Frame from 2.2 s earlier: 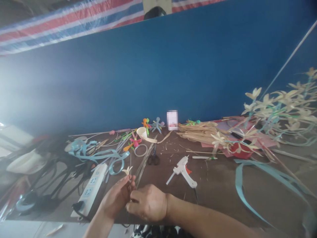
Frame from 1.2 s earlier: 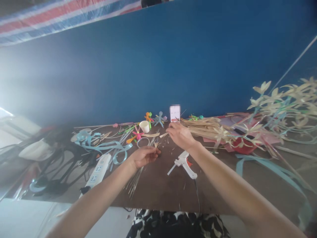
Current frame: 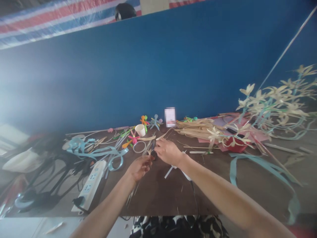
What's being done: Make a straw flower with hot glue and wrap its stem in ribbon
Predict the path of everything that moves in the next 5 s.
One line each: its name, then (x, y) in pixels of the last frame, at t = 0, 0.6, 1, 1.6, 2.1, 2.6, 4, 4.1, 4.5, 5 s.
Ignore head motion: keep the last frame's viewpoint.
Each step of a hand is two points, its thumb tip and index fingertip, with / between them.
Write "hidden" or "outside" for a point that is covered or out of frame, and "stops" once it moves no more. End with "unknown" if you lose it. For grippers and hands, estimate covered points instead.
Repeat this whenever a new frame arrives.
small cream straw flower: (150, 153) (150, 152) (150, 151) (140, 151) (139, 150) (140, 150) (145, 166) (142, 167) (131, 160) (154, 144)
thin wire stem: hidden hidden hidden hidden hidden hidden (157, 158) (156, 158) (153, 169) (149, 186)
black scissors: (153, 153) (153, 153) (153, 153) (151, 155) (149, 156) (146, 164) (129, 166) stops
left hand: (150, 157)/(151, 157) (151, 155)/(152, 155) (150, 155)/(151, 156) (142, 156)/(142, 154) (141, 156)/(141, 154) (141, 155)/(142, 154) (147, 170)/(148, 172) (144, 173)/(145, 174) (132, 165)/(133, 165) (155, 149)/(157, 149)
right hand: (158, 151)/(159, 153) (158, 149)/(159, 152) (159, 148)/(156, 148) unknown

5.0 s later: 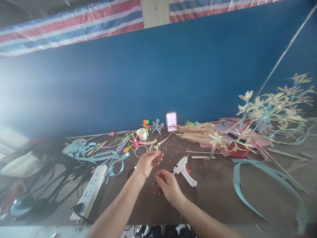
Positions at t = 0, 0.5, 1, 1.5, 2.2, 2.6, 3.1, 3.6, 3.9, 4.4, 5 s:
small cream straw flower: (157, 148) (158, 147) (161, 147) (161, 146) (155, 138) stops
thin wire stem: (153, 192) (158, 182) (159, 183) (158, 183) (158, 176) (158, 172) stops
left hand: (158, 153)/(160, 153) (160, 152)/(161, 152) (162, 153)/(164, 153) (161, 153)/(164, 153) (155, 143)/(158, 142) stops

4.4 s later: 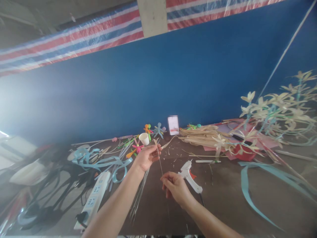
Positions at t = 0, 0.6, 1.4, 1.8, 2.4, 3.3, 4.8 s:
small cream straw flower: (156, 141) (157, 142) (158, 142) (158, 143) (165, 143) (152, 153) (156, 170)
thin wire stem: (163, 178) (163, 179) (163, 179) (163, 180) (163, 182) (150, 193) (154, 197)
left hand: (156, 146)/(159, 146) (157, 147)/(160, 147) (158, 148)/(161, 148) (159, 148)/(162, 148) (165, 149)/(168, 148) (152, 158)/(156, 158) (155, 176)/(156, 182)
right hand: (164, 178)/(162, 181) (163, 177)/(162, 181) (163, 175)/(162, 178) (162, 175)/(161, 177) (165, 154)/(163, 157) (153, 161)/(153, 167) (156, 175)/(158, 175)

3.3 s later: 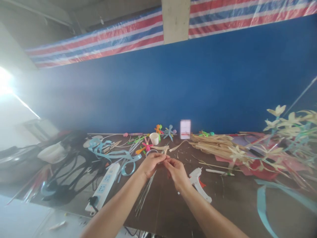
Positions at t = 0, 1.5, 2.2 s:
small cream straw flower: (165, 151) (168, 168) (173, 184)
thin wire stem: (160, 190) (165, 194) hidden
left hand: (165, 156)/(168, 157) (167, 174)/(167, 180) (173, 193)/(169, 195)
right hand: (166, 160)/(164, 165) (168, 174)/(169, 174) (175, 192)/(175, 192)

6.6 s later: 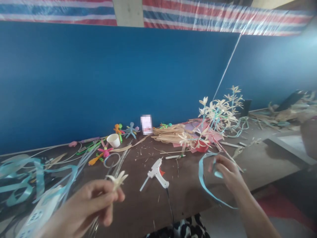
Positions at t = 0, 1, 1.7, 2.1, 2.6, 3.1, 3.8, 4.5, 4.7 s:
long light blue ribbon: (202, 168) (192, 178) (188, 179) (187, 178) (187, 177) (188, 176) stops
right hand: (214, 163)/(213, 165) (156, 160)/(155, 160) (148, 163)/(147, 164) (146, 164)/(145, 166) (145, 165)/(145, 168) (145, 164)/(145, 168) (145, 164)/(146, 169) (145, 163)/(145, 166) (146, 163)/(147, 166)

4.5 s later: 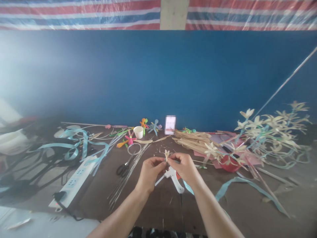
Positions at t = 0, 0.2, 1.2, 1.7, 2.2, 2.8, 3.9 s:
small cream straw flower: (167, 154) (167, 154) (157, 152) (156, 156) (157, 152) (164, 154) (164, 154)
white hot glue gun: (173, 175) (173, 175) (173, 175) (173, 164) (201, 160) (184, 177) (186, 175)
long light blue ribbon: (222, 190) (222, 190) (201, 194) (186, 192) (194, 199) (181, 211) (180, 205)
left hand: (167, 163)/(167, 162) (167, 162)/(167, 162) (157, 160)/(155, 159) (155, 165)/(153, 165) (157, 158)/(156, 159) (163, 162)/(162, 162) (164, 161)/(163, 162)
right hand: (168, 159)/(167, 162) (169, 159)/(169, 163) (184, 170)/(184, 172) (173, 169)/(176, 168) (200, 161)/(193, 161) (183, 190)/(183, 190) (182, 187)/(183, 186)

